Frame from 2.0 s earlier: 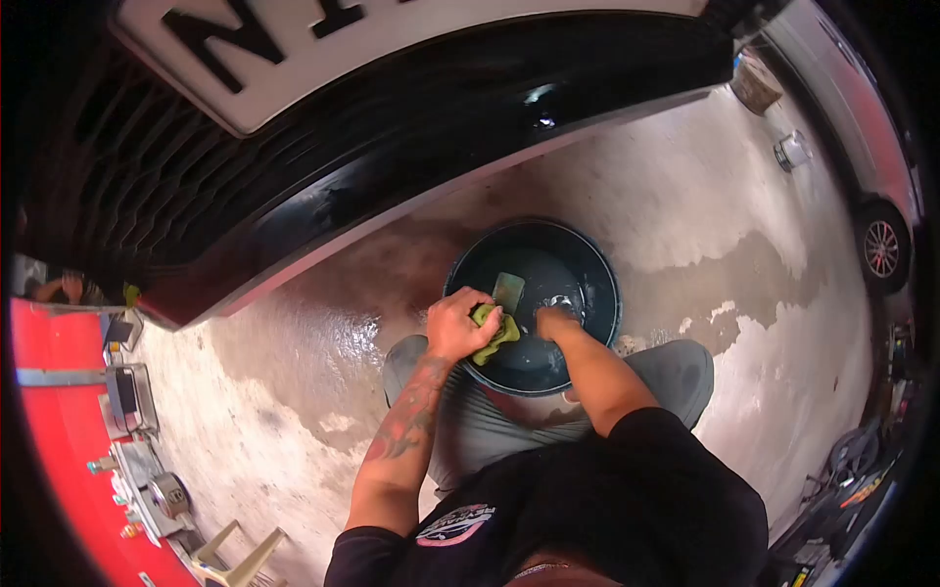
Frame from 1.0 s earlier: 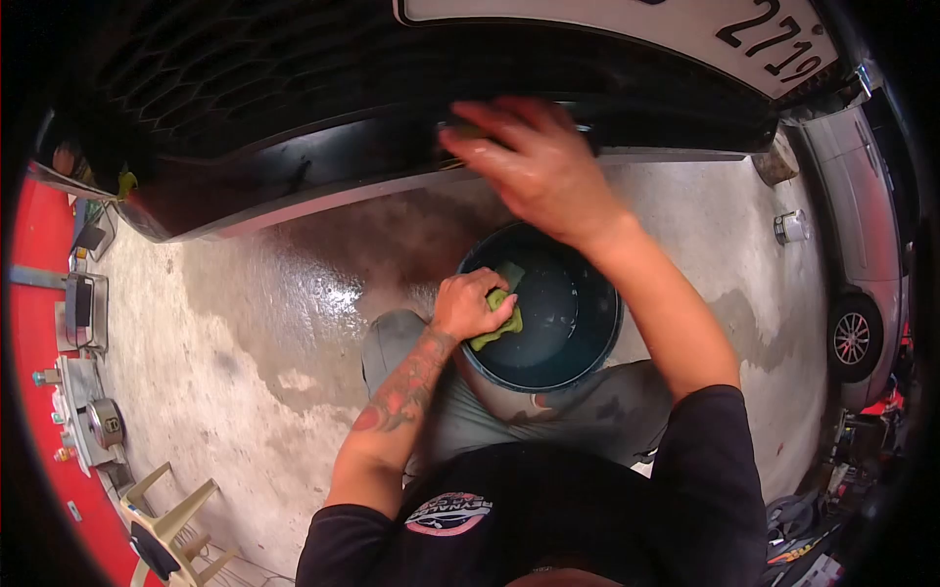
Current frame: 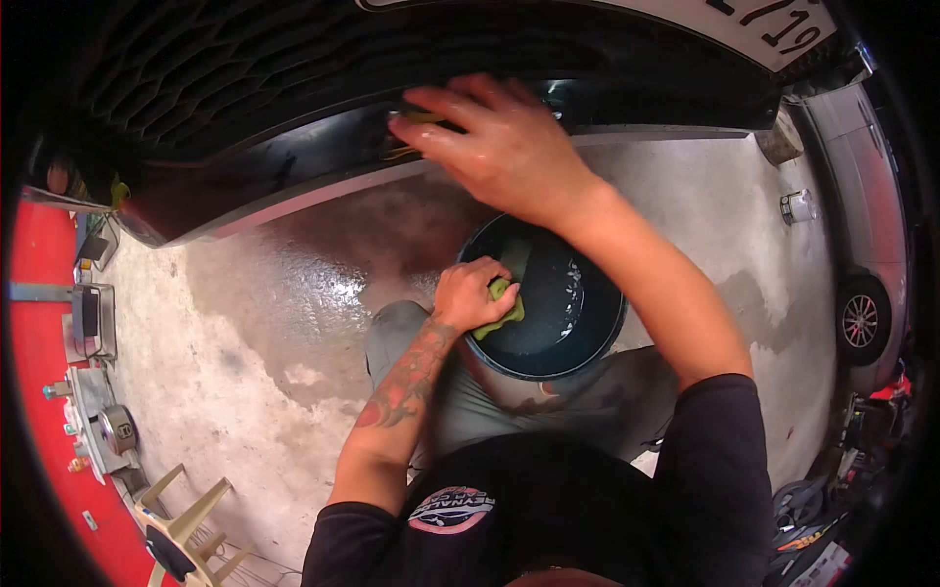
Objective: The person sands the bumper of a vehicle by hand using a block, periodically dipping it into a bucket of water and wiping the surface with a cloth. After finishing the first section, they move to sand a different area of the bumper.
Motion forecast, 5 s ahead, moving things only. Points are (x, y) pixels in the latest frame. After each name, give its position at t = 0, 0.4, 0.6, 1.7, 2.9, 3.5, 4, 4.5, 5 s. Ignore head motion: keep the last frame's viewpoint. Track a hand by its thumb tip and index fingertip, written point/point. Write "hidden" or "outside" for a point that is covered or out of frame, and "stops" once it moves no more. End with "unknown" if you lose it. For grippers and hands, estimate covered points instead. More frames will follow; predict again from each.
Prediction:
dark sanding block wrapped in sandpaper: (432, 125) (432, 126) (525, 125) (454, 120) (445, 119) (494, 124) (498, 126) (530, 118) (509, 123)
green cloth: (501, 307) (501, 306) (503, 305) (494, 325) (481, 332) (504, 307) stops
left hand: (514, 289)/(503, 279) (514, 288)/(502, 279) (514, 287)/(504, 277) (515, 291)/(506, 271) (491, 291)/(483, 266) (515, 290)/(504, 275) stops
right hand: (443, 151)/(403, 129) (442, 152)/(429, 127) (509, 137)/(524, 112) (442, 142)/(465, 113) (424, 147)/(447, 115) (475, 141)/(499, 111) (493, 153)/(497, 126) (536, 151)/(517, 127) (510, 155)/(493, 137)

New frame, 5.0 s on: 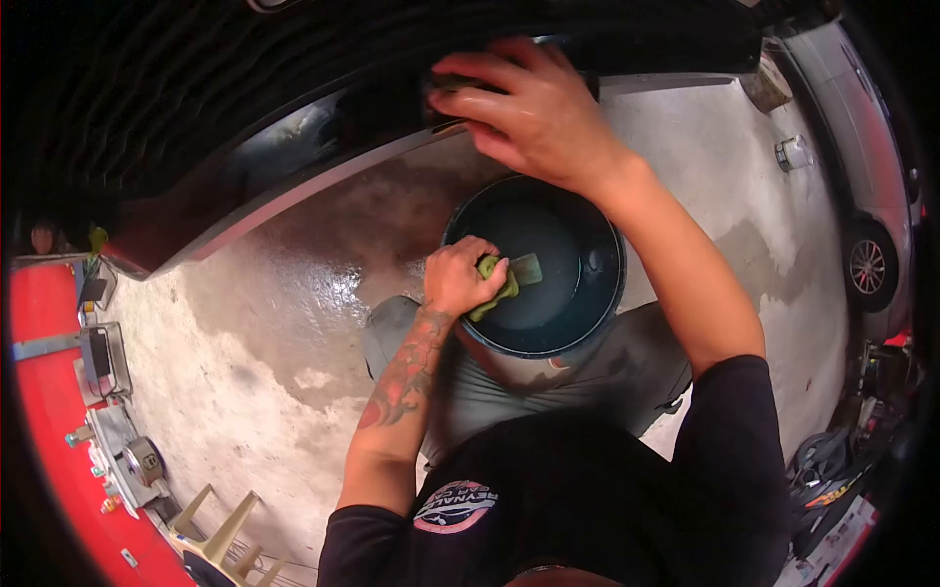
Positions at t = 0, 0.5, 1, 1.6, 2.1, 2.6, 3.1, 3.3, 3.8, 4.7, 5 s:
dark sanding block wrapped in sandpaper: (461, 94) (455, 114) (383, 112) (385, 102) (452, 92) (464, 92) (501, 90) (363, 122) (352, 115) (380, 106) (477, 94)
green cloth: (496, 285) (495, 285) (480, 311) (479, 311) (496, 288) (497, 287) (497, 287) (477, 316) (480, 314) (484, 308) (495, 286)
left hand: (503, 262)/(492, 255) (503, 266)/(494, 249) (500, 272)/(486, 251) (500, 269)/(488, 253) (502, 269)/(492, 253) (506, 265)/(492, 255) (506, 265)/(493, 254) (481, 255)/(486, 255) (498, 266)/(494, 258) stops
right hand: (468, 128)/(445, 111) (455, 136)/(450, 114) (366, 141)/(373, 106) (377, 131)/(388, 95) (441, 112)/(460, 81) (443, 114)/(455, 82) (485, 104)/(501, 73) (366, 150)/(358, 121) (346, 154)/(345, 121) (389, 128)/(379, 112) (469, 108)/(465, 81)

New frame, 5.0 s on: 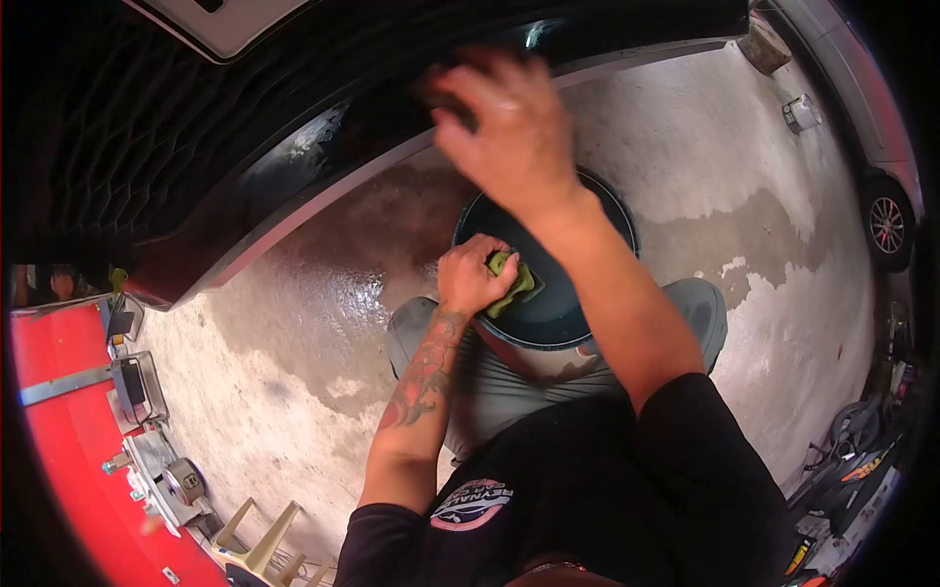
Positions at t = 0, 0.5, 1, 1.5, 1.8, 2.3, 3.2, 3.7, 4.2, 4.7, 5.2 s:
dark sanding block wrapped in sandpaper: (452, 97) (415, 106) (451, 97) (391, 115) (439, 101) (477, 106) (393, 130) (376, 114) (382, 115) (342, 132) (340, 135)
green cloth: (508, 282) (509, 282) (511, 280) (510, 280) (510, 279) (511, 280) (496, 308) (497, 308) (496, 309) hidden hidden
right hand: (447, 112)/(438, 87) (418, 138)/(400, 112) (455, 131)/(440, 110) (416, 142)/(386, 134) (455, 130)/(423, 109) (467, 125)/(462, 105) (382, 159)/(385, 128) (358, 148)/(369, 115) (372, 133)/(383, 99) (345, 162)/(350, 128) (344, 165)/(347, 133)

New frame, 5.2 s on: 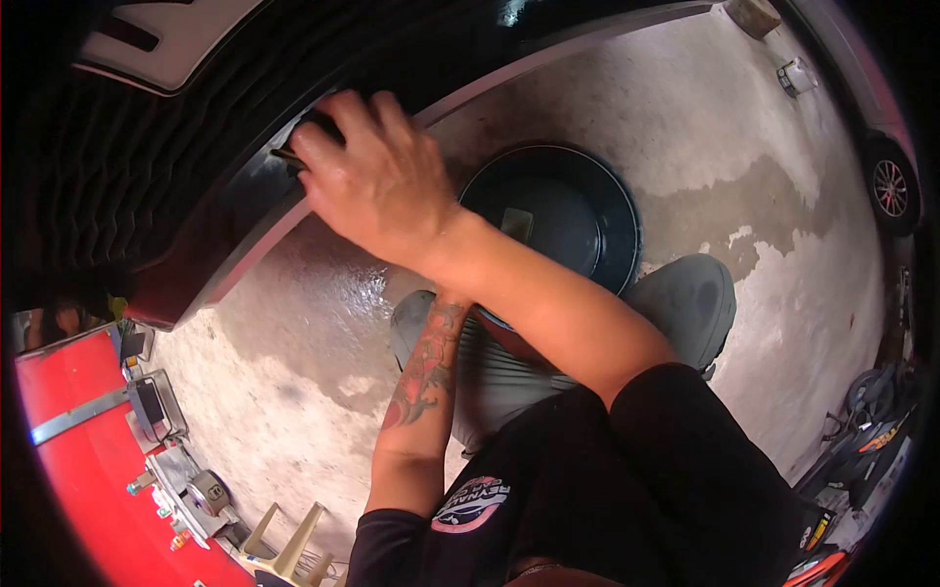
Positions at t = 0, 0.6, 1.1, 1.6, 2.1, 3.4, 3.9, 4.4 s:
dark sanding block wrapped in sandpaper: (308, 142) (410, 75) (394, 89) (378, 113) (401, 111) (325, 139) (317, 134) (376, 97)
green cloth: hidden (504, 269) (500, 292) (495, 297) (508, 269) hidden hidden (500, 291)
right hand: (317, 172)/(314, 140) (398, 99)/(410, 66) (382, 117)/(397, 81) (372, 131)/(383, 97) (418, 132)/(402, 114) (324, 174)/(320, 150) (319, 170)/(315, 138) (373, 119)/(381, 84)

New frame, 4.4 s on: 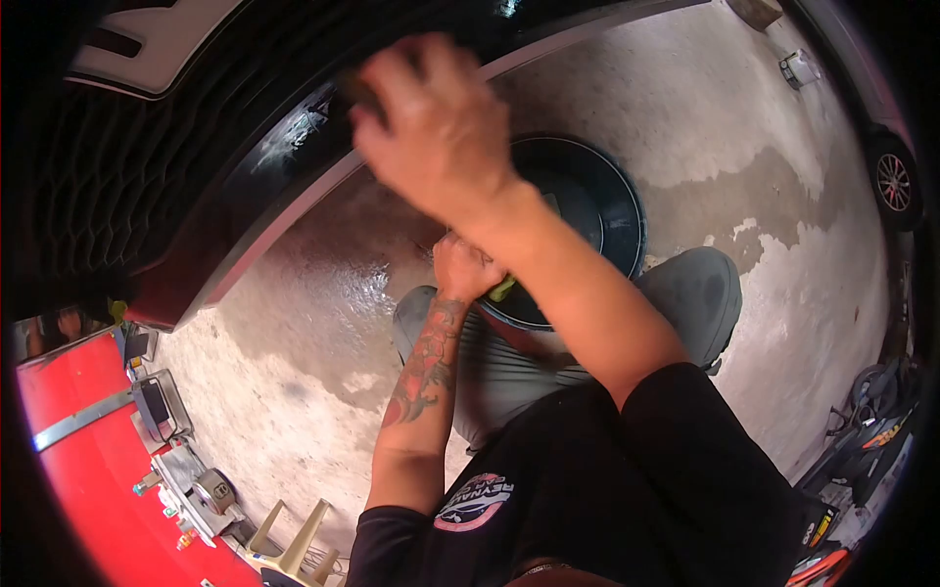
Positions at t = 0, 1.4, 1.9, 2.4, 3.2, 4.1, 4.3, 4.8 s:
dark sanding block wrapped in sandpaper: (369, 91) (432, 87) (339, 133) (315, 159) (396, 64) (349, 108) (370, 91) (419, 75)
green cloth: (502, 286) (509, 263) (496, 294) (499, 284) (503, 266) (495, 295) (503, 288) (509, 264)
right hand: (367, 114)/(374, 77) (430, 107)/(430, 77) (350, 170)/(333, 156) (328, 194)/(323, 167) (381, 86)/(398, 46) (346, 132)/(351, 98) (376, 111)/(378, 83) (412, 95)/(418, 66)

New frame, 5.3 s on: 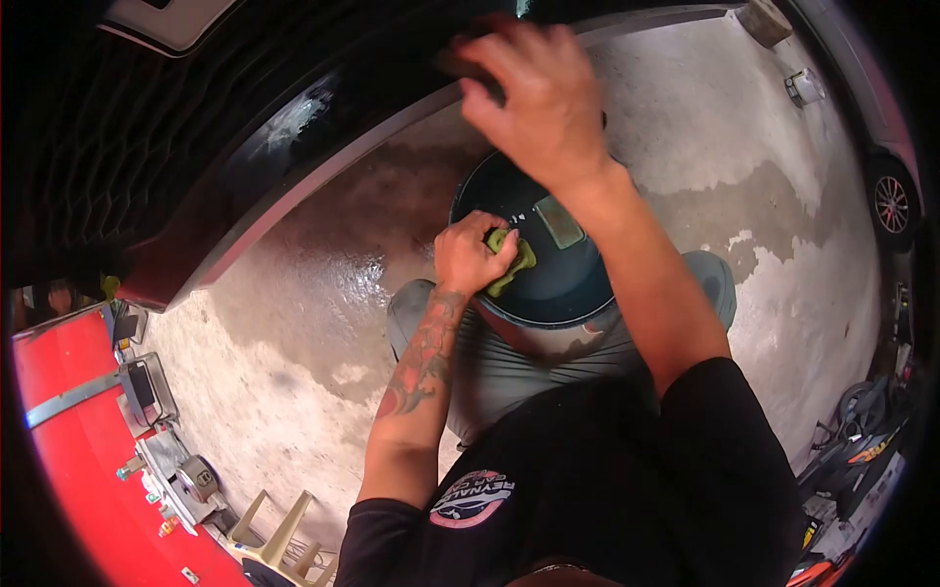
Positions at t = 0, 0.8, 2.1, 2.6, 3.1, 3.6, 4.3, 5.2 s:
dark sanding block wrapped in sandpaper: (473, 68) (343, 98) (402, 90) (442, 66) (319, 140) (353, 111) (392, 61) (413, 79)
green cloth: (510, 258) (500, 281) (501, 279) (506, 262) (522, 245) (496, 289) stops
left hand: (511, 234)/(502, 227) (513, 247)/(497, 217) (513, 243)/(498, 223) (517, 237)/(501, 224) (515, 234)/(503, 226) (503, 239)/(499, 229) (510, 241)/(490, 225) (468, 205)/(455, 203)
right hand: (466, 87)/(459, 63) (351, 118)/(345, 105) (403, 110)/(413, 86) (430, 90)/(450, 60) (329, 184)/(321, 170) (354, 136)/(358, 107) (391, 85)/(397, 57) (411, 103)/(419, 74)

